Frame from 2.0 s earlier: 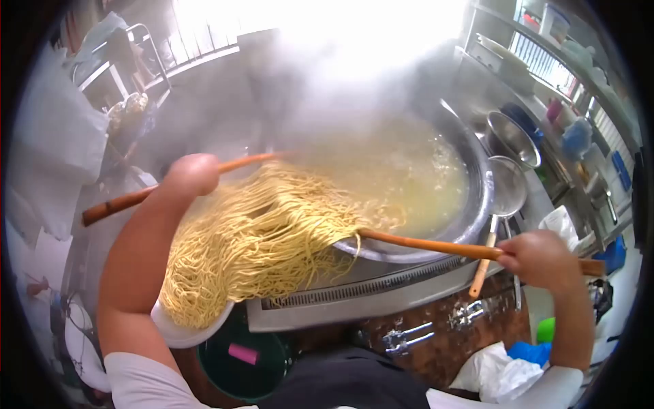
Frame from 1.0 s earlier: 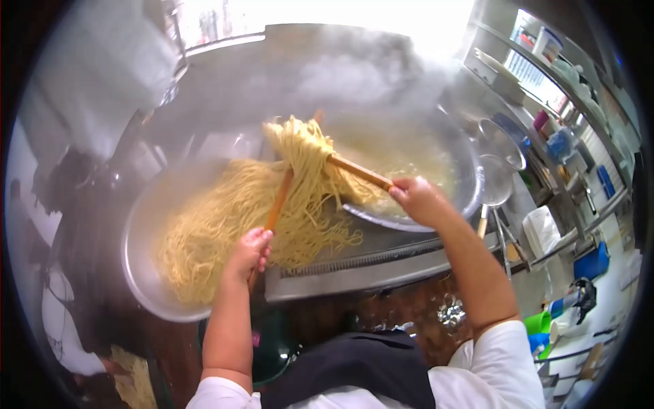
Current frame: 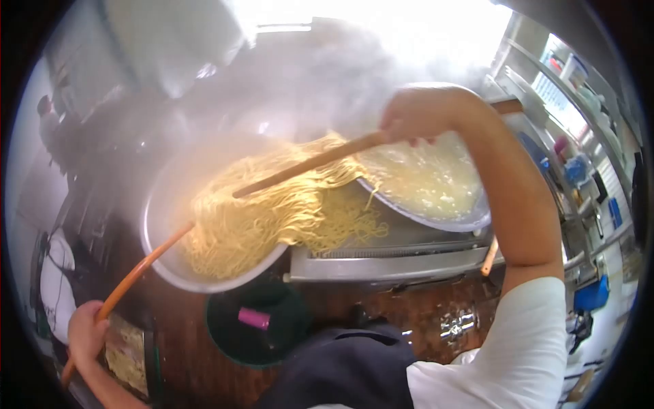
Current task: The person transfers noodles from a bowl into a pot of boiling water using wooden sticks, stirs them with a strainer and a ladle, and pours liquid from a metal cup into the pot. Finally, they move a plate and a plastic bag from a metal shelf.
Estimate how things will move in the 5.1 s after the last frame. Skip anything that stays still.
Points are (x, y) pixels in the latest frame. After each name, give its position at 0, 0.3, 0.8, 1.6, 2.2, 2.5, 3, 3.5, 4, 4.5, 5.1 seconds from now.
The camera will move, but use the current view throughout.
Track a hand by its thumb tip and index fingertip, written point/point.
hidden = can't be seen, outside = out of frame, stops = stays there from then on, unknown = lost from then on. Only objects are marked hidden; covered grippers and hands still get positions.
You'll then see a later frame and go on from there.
long wooden stick: (125, 284) (183, 177) (320, 104) (337, 81) (335, 163) (359, 198) (263, 232) (139, 315) (215, 352) (296, 273) (233, 242)
long wooden stick: (373, 140) (500, 169) (471, 170) (504, 197) (454, 200) (461, 198) (429, 150) (371, 194) (449, 264) (371, 236) (333, 196)
pile of yellow noodles: (266, 210) (271, 207) (271, 207) (271, 207) (298, 203) (290, 193) (274, 202) (253, 217) (269, 211) (297, 194) (252, 204)
left hand: (102, 324)/(99, 308) (135, 226)/(130, 207) (342, 110)/(335, 108) (348, 91)/(338, 91) (356, 172)/(349, 169) (353, 208)/(349, 212) (259, 249)/(263, 247) (130, 339)/(125, 326) (205, 391)/(202, 381) (301, 280)/(297, 281) (234, 248)/(229, 246)
right hand: (386, 137)/(393, 137) (514, 174)/(512, 180) (463, 167)/(462, 167) (514, 201)/(511, 203) (454, 201)/(453, 202) (468, 202)/(465, 199) (425, 150)/(425, 153) (379, 194)/(387, 194) (481, 265)/(479, 267) (371, 240)/(368, 244) (349, 208)/(351, 204)

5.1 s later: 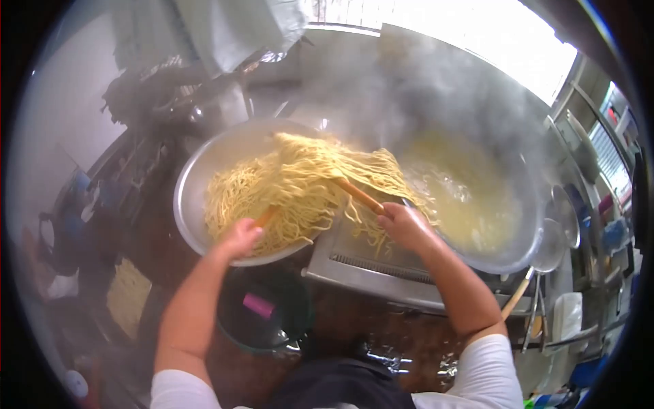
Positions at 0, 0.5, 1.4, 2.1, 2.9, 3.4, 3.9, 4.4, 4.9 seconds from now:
long wooden stick: (260, 222) (164, 256) (154, 305) (204, 348) (235, 322) (532, 316) hidden (589, 325) (574, 306)
long wooden stick: (368, 201) (325, 209) (424, 278) (376, 193) (449, 166) (535, 301) (582, 345) (575, 335) (547, 306)
pile of yellow noodles: (286, 189) (273, 196) (284, 199) (269, 195) (261, 203) (281, 190) stops
left hand: (259, 228)/(256, 224) (162, 265)/(162, 256) (128, 341)/(129, 337) (184, 383)/(187, 381) (218, 338)/(225, 333) (457, 320)/(453, 318) (530, 360)/(531, 350) (506, 317)/(509, 296) (504, 315)/(507, 297)
right hand: (380, 216)/(384, 214) (339, 219)/(338, 209) (450, 300)/(446, 293) (374, 204)/(377, 199) (495, 190)/(496, 163) (503, 378)/(502, 375) (541, 407)/(556, 392) (568, 370)/(575, 355) (537, 336)/(547, 320)

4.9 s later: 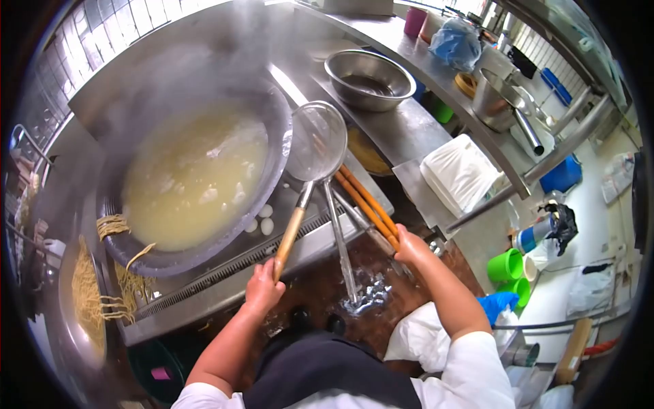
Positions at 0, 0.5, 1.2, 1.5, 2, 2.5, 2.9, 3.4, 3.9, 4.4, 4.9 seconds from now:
long wooden stick: (376, 221) (353, 213) stops
long wooden stick: (378, 210) (346, 214) stops
mesh strainer with wooden handle: (311, 174) (311, 172) (311, 178) (310, 177) (301, 151) stops
long steel wire skimmer: (328, 189) (325, 186) (380, 113) (385, 118) (323, 93) (255, 87) (225, 148) (177, 190) (152, 225) (150, 244) (141, 248)
left hand: (280, 282)/(272, 258) (279, 275)/(271, 263) (290, 279)/(278, 265) (292, 288)/(276, 277) (235, 337)/(233, 319) (172, 368)/(170, 364) (198, 400)/(202, 405) (174, 375)/(178, 378) (176, 379)/(181, 384) (155, 280)/(168, 287) (164, 300)/(169, 297)
right hand: (395, 253)/(399, 222) (332, 279)/(332, 278) (393, 240)/(398, 239) (390, 237)/(392, 243) (318, 234)/(325, 240) (257, 153)/(265, 156) (232, 181)/(240, 177) (190, 230)/(197, 225) (166, 272)/(171, 268) (160, 308)/(164, 303) (153, 327)/(155, 321)

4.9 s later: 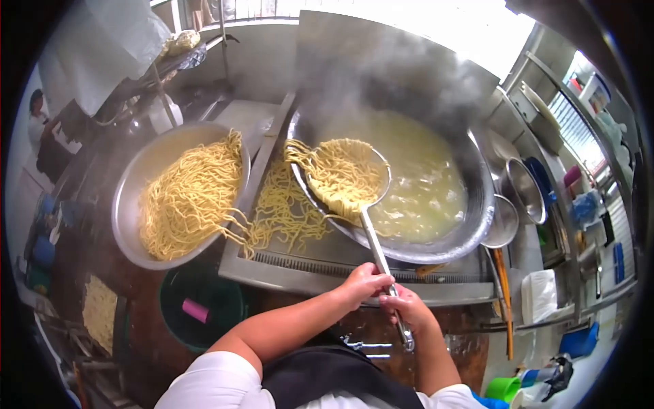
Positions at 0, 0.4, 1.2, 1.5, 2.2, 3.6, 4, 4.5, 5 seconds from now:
long steel wire skimmer: (364, 212) (305, 179) (216, 107) (445, 146) (436, 213) (249, 158) (263, 125) (484, 162) (414, 158)
left hand: (391, 276)/(387, 275) (363, 248)/(366, 245) (235, 322)/(237, 325) (164, 291)/(180, 296) (165, 263)/(180, 270) (216, 364)/(219, 368) (214, 342)/(216, 346) (228, 322)/(229, 325) (238, 358)/(237, 363)
right hand: (381, 297)/(377, 291) (353, 276)/(349, 270) (319, 192)/(322, 168) (461, 237)/(464, 233) (466, 265)/(470, 266) (309, 260)/(313, 257) (333, 233)/(343, 222) (479, 219)/(489, 215) (424, 207)/(427, 206)

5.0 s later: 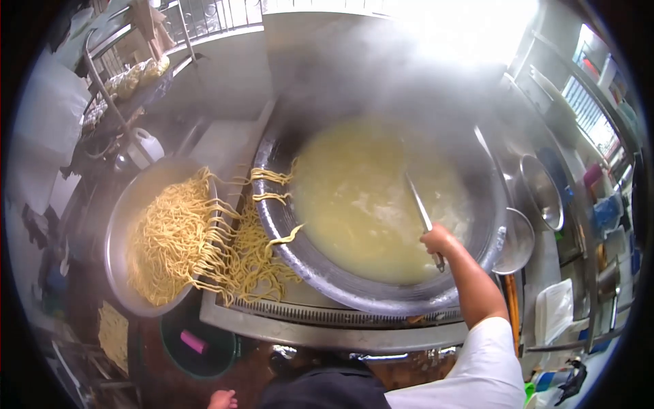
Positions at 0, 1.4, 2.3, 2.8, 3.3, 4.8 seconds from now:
long steel wire skimmer: (408, 177) (250, 251) (478, 186) (429, 239) (352, 262) (460, 179)
left hand: (232, 390)/(233, 394) (225, 391)/(227, 393) (222, 371)/(223, 374) (247, 367)/(247, 370) (227, 362)/(228, 365) (219, 371)/(221, 375)
right hand: (421, 237)/(425, 234) (310, 353)/(312, 341) (478, 269)/(489, 260) (447, 299)/(452, 298) (390, 341)/(388, 338) (463, 267)/(473, 256)

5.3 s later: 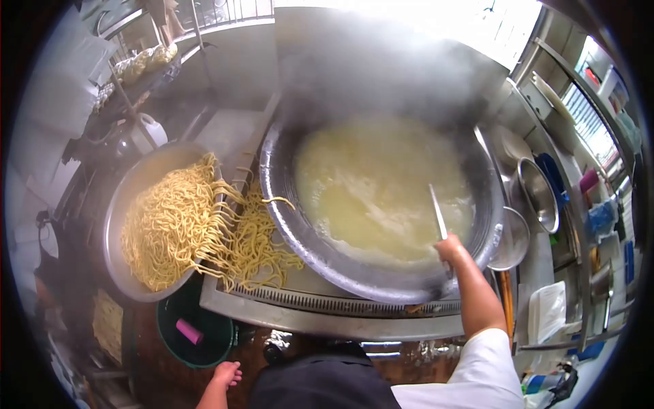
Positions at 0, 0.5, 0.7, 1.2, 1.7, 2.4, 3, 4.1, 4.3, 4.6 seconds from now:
long steel wire skimmer: (430, 186) (360, 214) (334, 217) (308, 246) (189, 220) (483, 172) (402, 235) (222, 168) (390, 165) (492, 174)
left hand: (238, 361)/(239, 365) (225, 363)/(225, 366) (213, 356)/(214, 359) (209, 365)/(212, 369) (216, 364)/(219, 367) (226, 350)/(228, 353) (238, 361)/(237, 362) (215, 367)/(219, 370) (217, 360)/(220, 362) (224, 355)/(226, 358)
right hand: (440, 242)/(441, 241) (369, 261)/(379, 266) (352, 279)/(355, 282) (343, 325)/(338, 318) (249, 325)/(255, 310) (478, 252)/(489, 243) (423, 296)/(426, 296) (310, 307)/(324, 293) (399, 287)/(409, 276) (484, 241)/(494, 234)

